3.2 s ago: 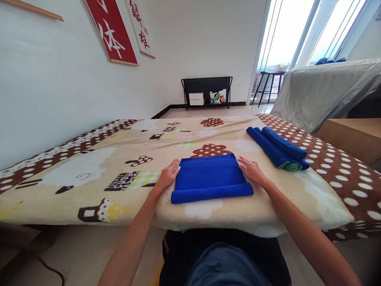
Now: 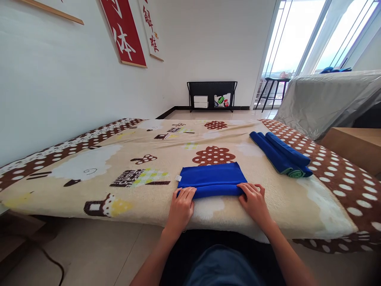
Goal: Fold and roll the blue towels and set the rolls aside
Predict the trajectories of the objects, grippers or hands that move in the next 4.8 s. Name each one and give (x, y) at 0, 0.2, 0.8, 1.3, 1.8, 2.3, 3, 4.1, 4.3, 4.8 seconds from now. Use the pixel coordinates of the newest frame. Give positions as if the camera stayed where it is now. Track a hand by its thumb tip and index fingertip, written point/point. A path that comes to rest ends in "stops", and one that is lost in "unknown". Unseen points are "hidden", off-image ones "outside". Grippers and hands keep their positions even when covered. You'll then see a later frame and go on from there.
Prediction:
left hand: (189, 199)/(198, 190) (189, 196)/(196, 191) (211, 196)/(214, 184) (210, 199)/(217, 187) (191, 192)/(192, 186) (209, 187)/(209, 182) (209, 180)/(206, 176) (181, 196)/(190, 185) (182, 192)/(190, 183) (196, 193)/(203, 184)
right hand: (244, 194)/(237, 187) (244, 192)/(237, 190) (227, 194)/(218, 186) (222, 196)/(215, 189) (237, 187)/(237, 182) (221, 184)/(221, 181) (221, 178)/(219, 176) (248, 191)/(241, 182) (248, 189)/(241, 183) (234, 192)/(226, 182)

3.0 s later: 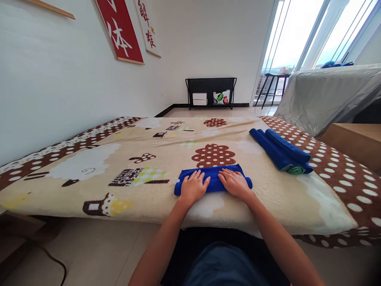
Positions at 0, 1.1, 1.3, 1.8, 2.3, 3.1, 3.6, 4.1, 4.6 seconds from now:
blue towel: (214, 180) (213, 181) (213, 180) (213, 186) stops
left hand: (208, 178)/(205, 174) (180, 195)/(189, 184) (181, 190)/(189, 182) (195, 191)/(202, 183) (197, 196)/(200, 181) (187, 190)/(195, 184) (203, 192)/(207, 179) (197, 193)/(198, 179) (187, 191)/(191, 179)
right hand: (220, 176)/(218, 174) (247, 189)/(240, 180) (247, 187)/(241, 181) (234, 189)/(226, 180) (244, 196)/(232, 180) (236, 188)/(230, 182) (225, 191)/(219, 178) (231, 189)/(227, 177) (242, 187)/(235, 176)

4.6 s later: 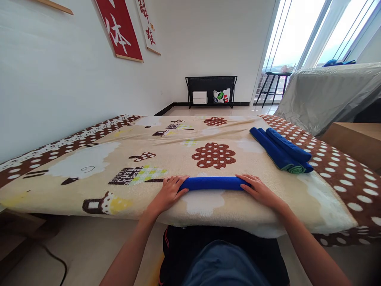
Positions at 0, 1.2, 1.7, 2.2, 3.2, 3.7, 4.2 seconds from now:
blue towel: (213, 184) (213, 181) (219, 178) (221, 143) (251, 143) hidden hidden
left hand: (188, 189)/(191, 178) (186, 187)/(186, 175) (191, 186)/(193, 175) (219, 180)/(215, 175) (232, 192)/(221, 173) (230, 193)/(222, 177) (230, 192)/(222, 178)
right hand: (242, 186)/(235, 175) (242, 186)/(238, 177) (249, 177)/(246, 170) (223, 113)/(225, 107) (252, 111)/(256, 107) unknown

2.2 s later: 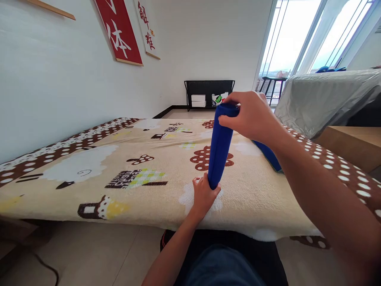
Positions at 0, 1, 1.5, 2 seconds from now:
blue towel: (220, 146) (248, 146) hidden hidden
left hand: (218, 183)/(213, 178) (230, 195)/(220, 176) (228, 195)/(221, 180) (228, 194)/(221, 181)
right hand: (221, 118)/(223, 112) (249, 116)/(253, 111) unknown

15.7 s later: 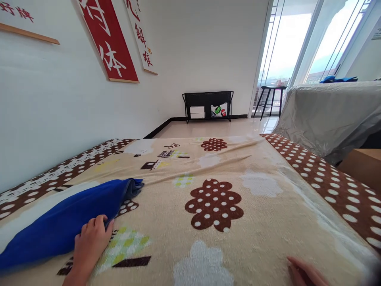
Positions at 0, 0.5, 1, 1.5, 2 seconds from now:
blue towel: (67, 218) (53, 235) (121, 251) (199, 270) (200, 271)
left hand: (120, 216)/(112, 223) (87, 228)/(66, 243) unknown

